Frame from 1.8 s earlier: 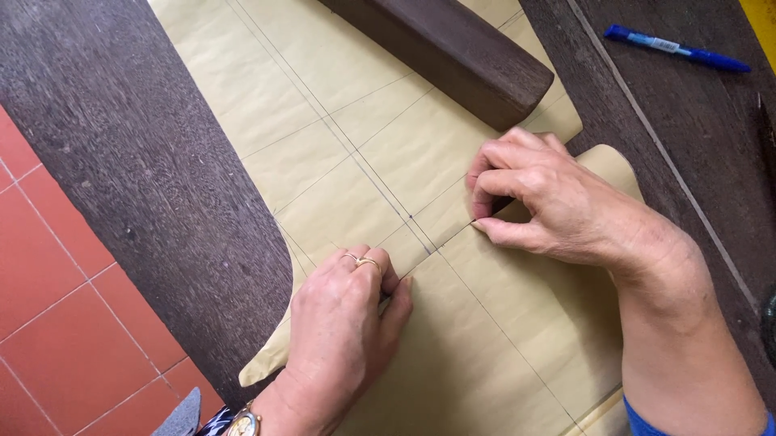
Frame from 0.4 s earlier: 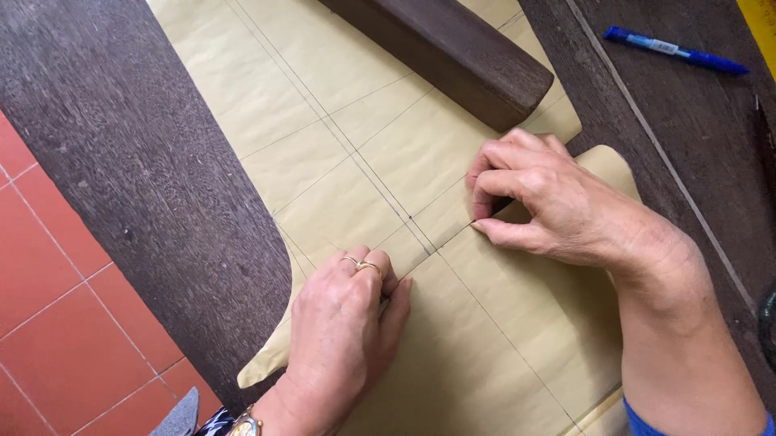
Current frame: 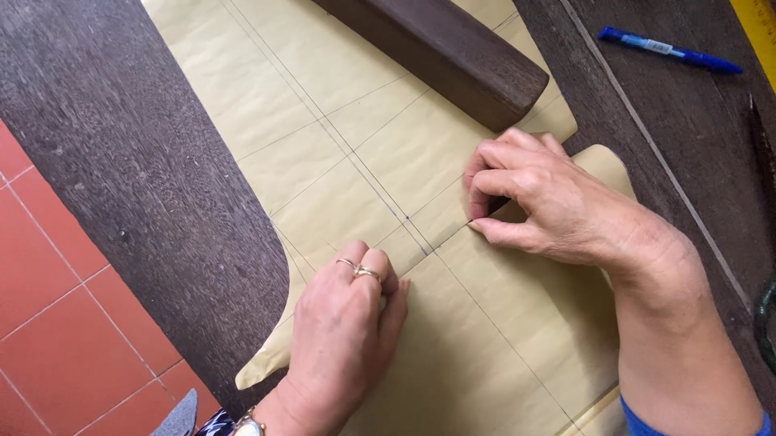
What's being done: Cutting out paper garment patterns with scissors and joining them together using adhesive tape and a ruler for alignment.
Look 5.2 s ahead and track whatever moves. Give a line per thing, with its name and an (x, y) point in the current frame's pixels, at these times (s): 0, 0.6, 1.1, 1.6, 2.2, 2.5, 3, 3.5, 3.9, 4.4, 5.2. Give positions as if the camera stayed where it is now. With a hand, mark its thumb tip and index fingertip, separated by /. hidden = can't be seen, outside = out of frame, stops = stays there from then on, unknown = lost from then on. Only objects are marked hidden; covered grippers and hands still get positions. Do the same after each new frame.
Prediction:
left hand: (403, 282)/(385, 293) (409, 297)/(435, 259) (404, 301)/(433, 261) (419, 302)/(443, 263) (417, 312)/(436, 266) (394, 330)/(415, 277) (310, 335)/(332, 297) (284, 380)/(272, 327) (264, 370)/(263, 342) (258, 371)/(259, 358) (303, 378)/(308, 345)
right hand: (476, 228)/(485, 226) (477, 225)/(487, 226) (476, 225)/(488, 227) (474, 227)/(488, 226) (444, 297)/(428, 248) (459, 278)/(435, 244) (463, 294)/(444, 247) (363, 344)/(375, 276) (339, 349)/(343, 280) (340, 348)/(321, 295) (345, 341)/(346, 274)

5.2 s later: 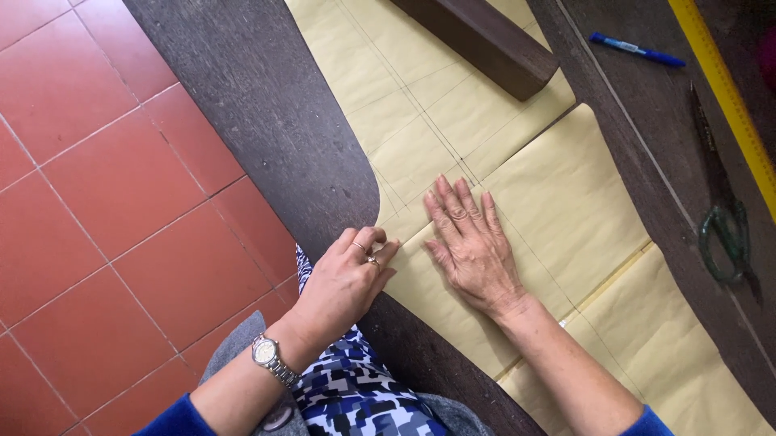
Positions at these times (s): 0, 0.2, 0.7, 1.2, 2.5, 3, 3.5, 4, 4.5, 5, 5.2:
yellow ruler: (718, 80) (718, 80) (718, 80) (718, 80) (502, 218) (391, 218) (396, 217) (362, 218) (405, 206) (412, 197) (414, 195)
dark wooden block: (461, 25) (461, 25) (461, 25) (461, 25) (461, 25) (461, 25) outside (620, 108) (558, 271) (564, 260) (564, 260)
left hand: (391, 271)/(394, 248) (391, 271)/(394, 250) (425, 238)/(427, 202) (434, 219)/(444, 180) (423, 267)/(448, 199) (319, 288)/(310, 239) (330, 285)/(322, 237) (355, 257)/(340, 205) (386, 247)/(377, 203) stops
right hand: (422, 244)/(423, 197) (418, 248)/(418, 199) (410, 251)/(410, 212) (738, 169)/(748, 148) (605, 186)/(588, 166) (614, 52)/(607, 40) (463, 67)/(492, 16) (648, 172)/(680, 118) (623, 277)/(606, 236) (558, 220)/(539, 183) (527, 215)/(506, 187)

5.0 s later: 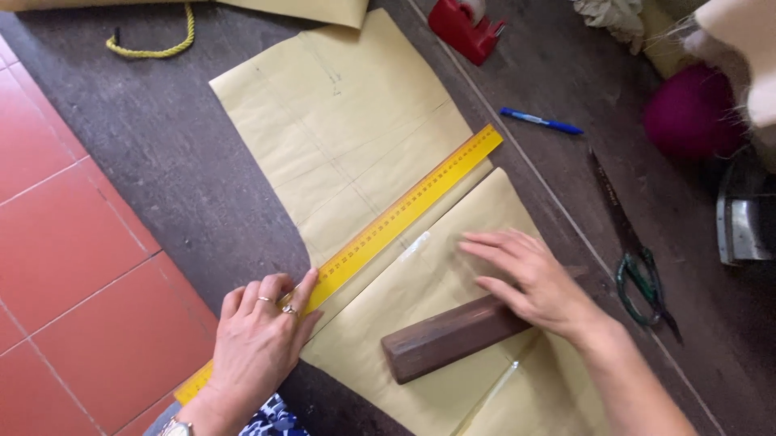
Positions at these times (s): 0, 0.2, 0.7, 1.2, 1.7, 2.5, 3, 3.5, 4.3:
yellow ruler: (346, 263) (348, 260) (348, 261) (348, 261) (363, 253) (382, 239) (387, 236) (389, 236) (413, 230)
dark wooden block: (485, 325) (485, 325) (491, 322) (465, 300) (465, 290) (494, 267) stops
left hand: (318, 313)/(312, 272) (317, 314)/(314, 275) (372, 303)/(376, 263) (400, 302)/(414, 258) (356, 279)/(368, 252) (294, 354)/(302, 337) (321, 348)/(304, 329) (307, 350)/(298, 334) (314, 350)/(298, 333)
right hand: (481, 282)/(462, 247) (455, 277)/(435, 250) (500, 347)/(473, 292) (476, 282)/(450, 276) (460, 299)/(436, 254) (365, 348)/(355, 313) (361, 348)/(349, 314) stops

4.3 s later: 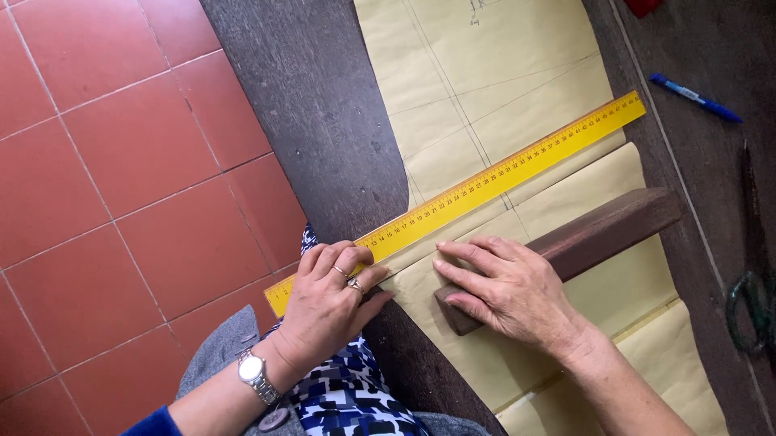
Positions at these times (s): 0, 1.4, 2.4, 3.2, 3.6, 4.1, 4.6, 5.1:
strip of clear tape: hidden hidden outside (739, 7) (666, 150) (599, 212) (571, 244) (568, 270)
left hand: (395, 289)/(383, 269) (412, 110)/(414, 92) outside outside (693, 37)/(666, 65) (622, 239)/(605, 184) (515, 222)/(517, 202) (564, 260)/(558, 264)
right hand: (446, 298)/(436, 263) outside outside (740, 36)/(744, 38) (680, 159)/(735, 146) (617, 223)/(666, 211) (587, 253)/(634, 246) (567, 295)/(588, 273)

